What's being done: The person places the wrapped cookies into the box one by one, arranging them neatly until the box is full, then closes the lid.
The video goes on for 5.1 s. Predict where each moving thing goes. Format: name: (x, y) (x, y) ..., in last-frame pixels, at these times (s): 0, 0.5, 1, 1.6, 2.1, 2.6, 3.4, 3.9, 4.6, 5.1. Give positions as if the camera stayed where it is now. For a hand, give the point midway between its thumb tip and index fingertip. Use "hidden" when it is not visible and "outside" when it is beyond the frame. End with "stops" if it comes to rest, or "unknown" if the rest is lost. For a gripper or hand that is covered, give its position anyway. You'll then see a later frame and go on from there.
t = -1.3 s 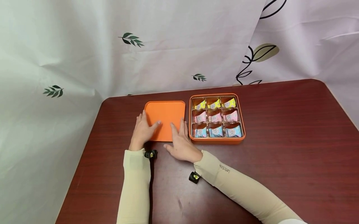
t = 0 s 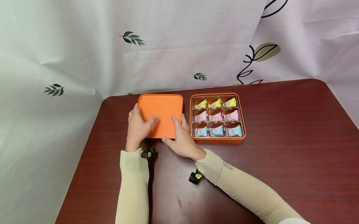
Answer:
orange square box lid: (160, 116) (159, 109) (161, 102) (171, 94) (180, 90) (187, 86) (199, 83) (204, 84) (208, 91) (211, 96)
left hand: (142, 109) (140, 104) (141, 99) (149, 94) (159, 91) (167, 91) (177, 91) (180, 91) (178, 93) (188, 102)
right hand: (164, 127) (168, 119) (178, 107) (192, 96) (200, 91) (209, 87) (219, 81) (230, 76) (226, 85) (226, 96)

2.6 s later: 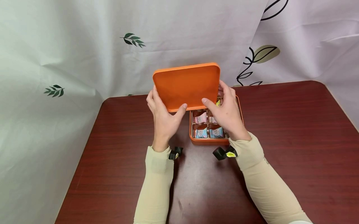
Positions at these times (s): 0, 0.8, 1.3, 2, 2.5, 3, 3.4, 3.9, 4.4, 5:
orange square box lid: (187, 87) (199, 85) (204, 86) (208, 93) (211, 98) (214, 103) (214, 108) (215, 112) (217, 114) (216, 116)
left hand: (168, 92) (177, 93) (180, 92) (179, 95) (188, 103) (195, 112) (197, 119) (200, 126) (202, 129) (202, 131)
right hand: (209, 88) (219, 82) (230, 77) (226, 87) (226, 97) (227, 110) (225, 119) (225, 125) (226, 128) (226, 130)

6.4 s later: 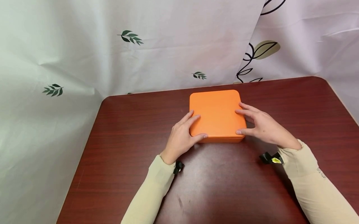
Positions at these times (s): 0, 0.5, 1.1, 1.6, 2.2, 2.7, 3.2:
left hand: (202, 126) (201, 126) (195, 112) (201, 104) (201, 105) unknown
right hand: (235, 123) (235, 123) (231, 113) (228, 104) unknown

